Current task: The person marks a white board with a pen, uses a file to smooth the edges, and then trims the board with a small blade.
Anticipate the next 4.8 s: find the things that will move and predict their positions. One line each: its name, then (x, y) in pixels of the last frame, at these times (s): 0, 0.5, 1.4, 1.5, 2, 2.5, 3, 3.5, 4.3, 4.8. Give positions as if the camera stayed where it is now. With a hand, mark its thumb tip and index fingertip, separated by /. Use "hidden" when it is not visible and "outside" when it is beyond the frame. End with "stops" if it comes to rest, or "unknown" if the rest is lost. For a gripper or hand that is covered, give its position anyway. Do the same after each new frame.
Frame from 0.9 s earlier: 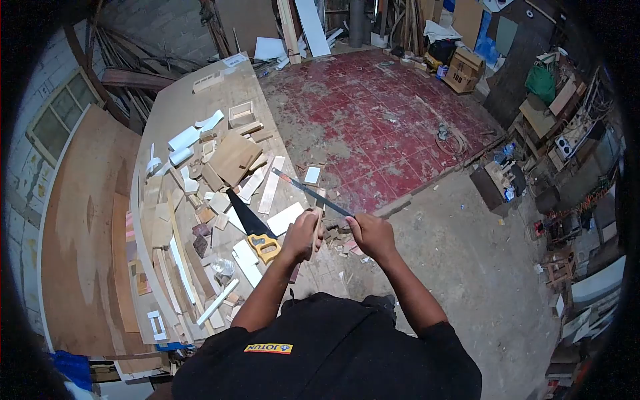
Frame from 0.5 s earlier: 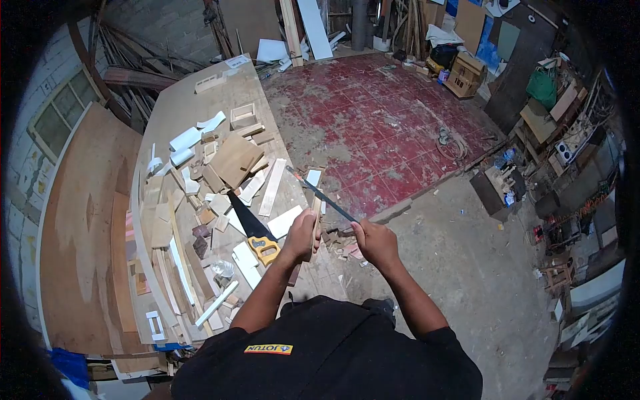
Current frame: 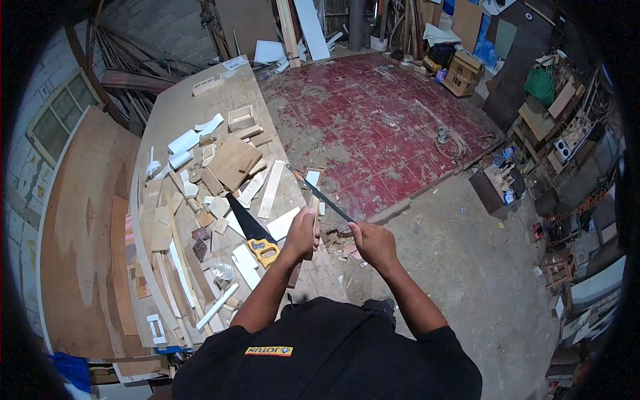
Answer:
thin metal saw blade: (320, 195) (314, 191) (333, 175) (322, 181) (309, 183) (308, 182) (305, 175) (299, 177) (319, 171) (332, 177)
narrow white-faced wooden board: (314, 220) (312, 219) (306, 210) (304, 209) (308, 215) (314, 216) (324, 218) (315, 215) (303, 210) (305, 213)
left hand: (312, 210)/(318, 219) (307, 208)/(315, 218) (301, 200)/(312, 206) (299, 199)/(309, 206) (303, 200)/(313, 206) (309, 206)/(319, 211) (315, 206)/(323, 212) (309, 205)/(319, 210) (295, 197)/(308, 201) (304, 201)/(307, 202)
right hand: (352, 223)/(360, 232) (346, 220)/(354, 230) (359, 201)/(365, 209) (353, 208)/(359, 217) (342, 213)/(351, 225) (339, 210)/(347, 221) (332, 200)/(342, 213) (331, 201)/(343, 213) (350, 200)/(358, 209) (346, 211)/(353, 211)

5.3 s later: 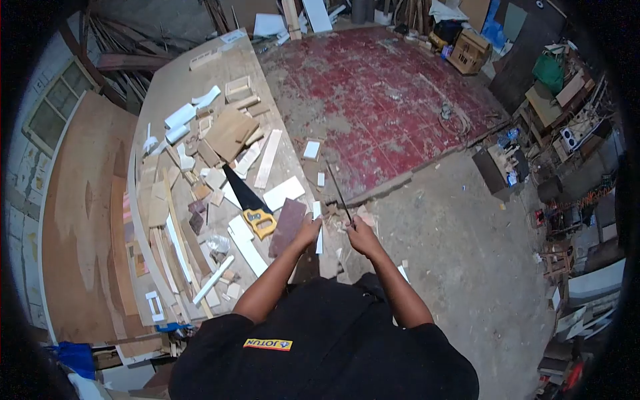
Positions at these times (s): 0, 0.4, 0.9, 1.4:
thin metal saw blade: (340, 193) (341, 234) (332, 239) (330, 236)
narrow white-faced wooden board: (318, 227) (326, 249) stops
left hand: (321, 214)/(317, 217) (324, 241)/(316, 237) (326, 244)/(317, 227) (330, 245)/(324, 225)
right hand: (348, 224)/(351, 224) (345, 263)/(349, 258) (339, 265)/(343, 256) (338, 258)/(339, 247)

